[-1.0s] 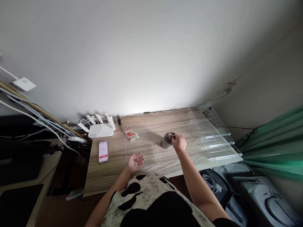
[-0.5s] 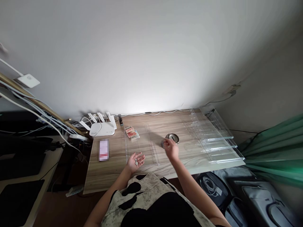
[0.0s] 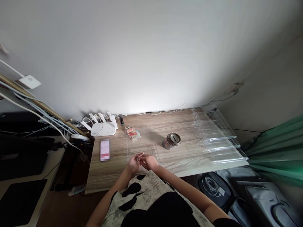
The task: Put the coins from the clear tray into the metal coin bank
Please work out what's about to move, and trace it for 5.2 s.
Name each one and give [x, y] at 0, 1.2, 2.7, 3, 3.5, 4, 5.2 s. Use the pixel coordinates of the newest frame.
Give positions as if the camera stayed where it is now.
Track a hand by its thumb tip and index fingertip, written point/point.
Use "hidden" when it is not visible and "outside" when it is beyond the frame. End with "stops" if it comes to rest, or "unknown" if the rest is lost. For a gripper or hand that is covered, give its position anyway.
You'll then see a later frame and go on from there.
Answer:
orange banknote: [131, 132] [131, 132] [132, 130] [134, 129] [139, 146] [142, 156] [141, 156]
right hand: [142, 160]/[140, 161] [139, 164]/[139, 164] [158, 148]/[155, 144] [149, 154]/[145, 153] [140, 146]/[140, 147] [143, 149]/[141, 150] [144, 150]/[144, 152]

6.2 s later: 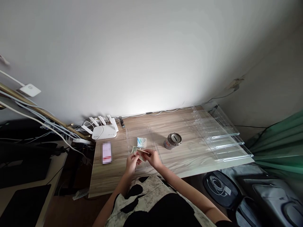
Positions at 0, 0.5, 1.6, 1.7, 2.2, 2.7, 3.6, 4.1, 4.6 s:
orange banknote: [143, 154] [141, 156] [177, 137] [177, 138] [176, 134] [147, 156] [150, 157] [179, 138] [177, 137]
left hand: [140, 153]/[140, 156] [141, 154]/[140, 156] [142, 155]/[141, 156] [142, 155]/[141, 156] [142, 154]/[142, 155] [147, 153]/[148, 157] [151, 155]/[151, 158] [143, 154]/[143, 155] [142, 153]/[142, 155]
right hand: [143, 153]/[141, 154] [143, 161]/[139, 152] [176, 139]/[176, 139] [179, 138]/[180, 139] [176, 137]/[178, 138] [150, 156]/[146, 156] [152, 155]/[152, 156] [183, 138]/[181, 138] [178, 138]/[179, 139]

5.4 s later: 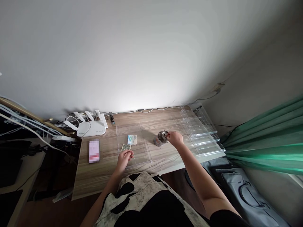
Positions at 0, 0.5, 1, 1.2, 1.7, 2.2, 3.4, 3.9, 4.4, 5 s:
blue banknote: [132, 139] [132, 139] [132, 139] [132, 139] [132, 139] [132, 139] [133, 139] [132, 146] [131, 150] [136, 155]
left hand: [132, 152]/[133, 152] [132, 152]/[133, 153] [131, 151]/[132, 152] [130, 152]/[131, 153] [129, 152]/[130, 152] [130, 151]/[131, 152] [129, 151]/[129, 151] [128, 145]/[129, 147] [128, 147]/[128, 149] [136, 155]/[132, 158]
right hand: [168, 136]/[168, 137] [168, 137]/[168, 136] [167, 137]/[168, 136] [167, 136]/[168, 136] [167, 137]/[166, 134] [167, 135]/[167, 132] [135, 141]/[137, 139] [134, 148]/[135, 149] [132, 150]/[134, 151] [136, 151]/[136, 150]

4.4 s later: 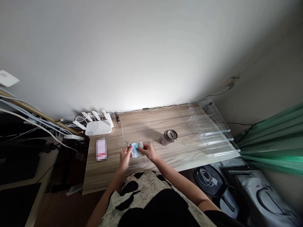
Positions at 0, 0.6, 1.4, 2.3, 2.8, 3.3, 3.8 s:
blue banknote: [136, 149] [141, 155] [140, 153] [140, 156] [142, 152] [140, 156] [142, 158]
left hand: [133, 146]/[134, 148] [141, 154]/[138, 157] [134, 147]/[137, 152] [140, 151]/[139, 155] [140, 152]/[138, 156] [138, 153]/[138, 156] [143, 154]/[141, 158]
right hand: [137, 149]/[139, 150] [141, 150]/[141, 149] [144, 150]/[141, 150] [139, 150]/[140, 154] [141, 150]/[140, 152] [141, 155]/[139, 154] [141, 155]/[142, 158]

